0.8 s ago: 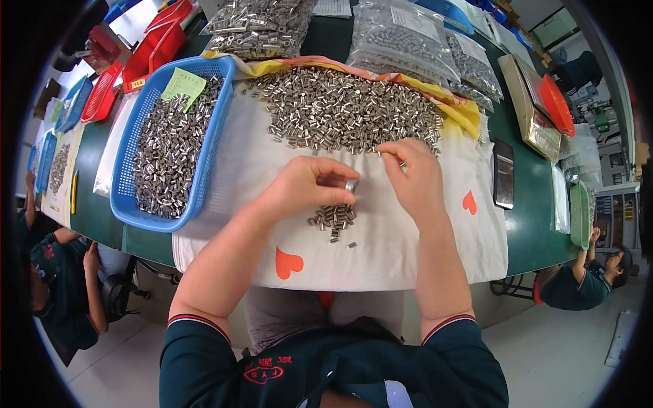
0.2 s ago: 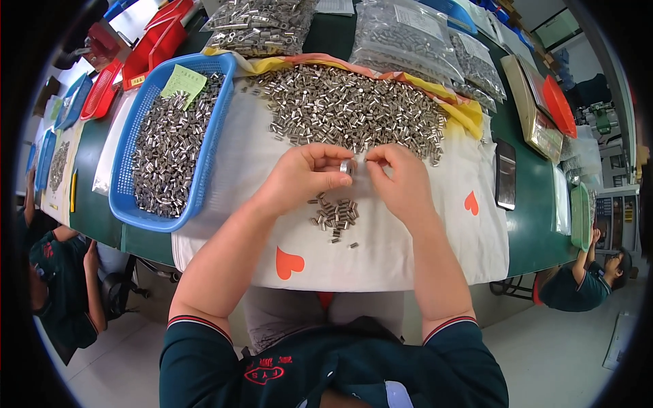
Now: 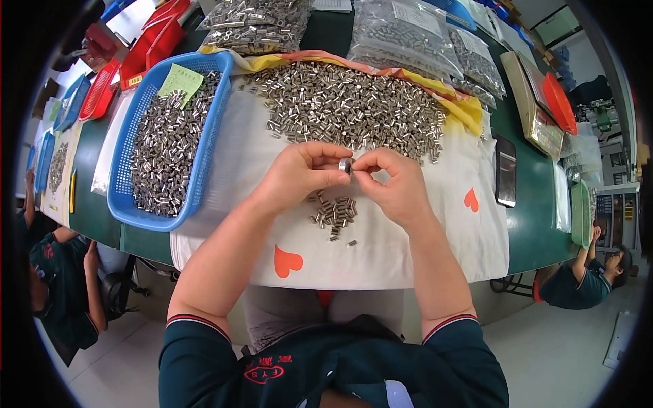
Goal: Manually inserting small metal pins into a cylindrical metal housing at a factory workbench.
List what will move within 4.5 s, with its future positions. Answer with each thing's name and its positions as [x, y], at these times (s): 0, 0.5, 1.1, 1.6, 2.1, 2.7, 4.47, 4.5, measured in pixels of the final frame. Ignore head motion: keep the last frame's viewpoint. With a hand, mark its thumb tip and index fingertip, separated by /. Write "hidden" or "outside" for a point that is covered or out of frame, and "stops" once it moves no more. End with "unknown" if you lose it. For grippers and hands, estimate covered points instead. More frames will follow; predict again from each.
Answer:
shiny ring-shaped metal housing: [345, 165] [346, 174] [353, 188] [345, 165] [348, 174] [352, 189] [347, 171] [346, 170]
left hand: [344, 176]/[348, 155] [350, 187]/[353, 165] [352, 203]/[357, 182] [345, 177]/[348, 157] [349, 183]/[351, 164] [351, 206]/[355, 185] [347, 183]/[351, 159] [347, 183]/[351, 158]
right hand: [360, 175]/[360, 169] [361, 177]/[362, 167] [367, 158]/[364, 151] [359, 174]/[361, 169] [367, 166]/[366, 163] [363, 158]/[364, 156] [356, 179]/[359, 165] [356, 179]/[359, 165]

